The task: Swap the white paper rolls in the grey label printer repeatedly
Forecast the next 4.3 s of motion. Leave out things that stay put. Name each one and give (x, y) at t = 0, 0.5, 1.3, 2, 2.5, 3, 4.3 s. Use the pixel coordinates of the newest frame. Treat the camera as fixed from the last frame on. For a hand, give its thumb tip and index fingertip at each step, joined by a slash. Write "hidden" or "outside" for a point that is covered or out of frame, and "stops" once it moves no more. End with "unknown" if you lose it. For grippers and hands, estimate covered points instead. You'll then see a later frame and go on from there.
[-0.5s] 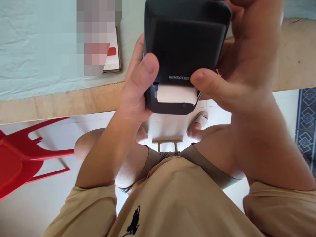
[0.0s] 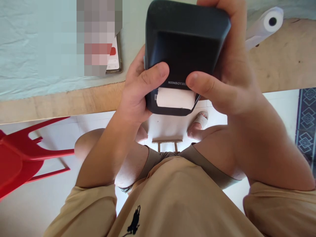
thin white paper roll with wide black core: (176, 97) (179, 87) (183, 69) (192, 65) (252, 31) (222, 59) (226, 56)
white paper roll with narrow core: (264, 28) (264, 28) (264, 28) (264, 28) (264, 28) (264, 28) (193, 43)
left hand: (166, 59)/(172, 53) (137, 39)/(173, 39) (143, 55)/(165, 59) (168, 57)/(176, 46) (152, 40)/(175, 50) (156, 39)/(183, 44) (169, 48)/(177, 43)
right hand: (194, 77)/(203, 3) (197, 73)/outside (215, 73)/outside (197, 77)/(192, 38) (237, 44)/(234, 34) (219, 75)/(236, 33) (203, 61)/(204, 32)

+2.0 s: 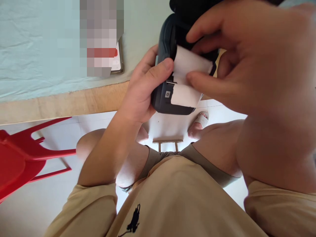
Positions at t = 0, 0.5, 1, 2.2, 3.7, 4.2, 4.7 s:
grey label printer: (182, 65) (179, 57) (182, 56) (183, 62) (187, 58) (183, 55) (187, 62)
thin white paper roll with wide black core: (193, 66) (252, 32) (222, 59) (226, 57) stops
white paper roll with narrow core: (263, 27) (263, 27) (263, 27) (193, 44) (192, 69) (184, 87) (176, 104)
left hand: (169, 58)/(177, 47) (154, 42)/(176, 50) (158, 40)/(184, 45) (170, 49)/(178, 44) (188, 82)/(176, 34) (179, 78)/(166, 34) (176, 68)/(175, 48)
right hand: (198, 77)/(193, 40) (236, 45)/(234, 35) (219, 75)/(236, 34) (204, 62)/(204, 33) (238, 26)/outside (213, 70)/(207, 42) (197, 91)/(197, 37)

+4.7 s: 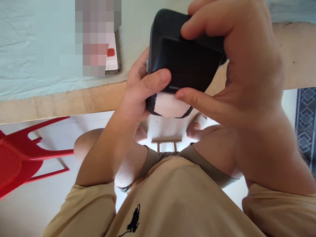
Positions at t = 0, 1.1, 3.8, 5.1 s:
white paper roll with narrow core: (170, 104) (170, 94) (256, 36) hidden
left hand: (169, 68)/(169, 49) (141, 35)/(177, 39) (157, 44)/(171, 53) (162, 49)/(170, 44)
right hand: (190, 91)/(189, 38) (199, 81)/(192, 14) (254, 48)/(263, 11) unknown

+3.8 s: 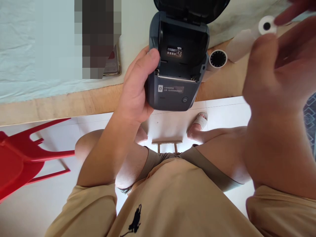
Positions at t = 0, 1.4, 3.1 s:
thin white paper roll with wide black core: (215, 61) hidden (183, 70)
left hand: (155, 48)/(169, 56) (160, 53)/(168, 47) (179, 87)/(171, 30)

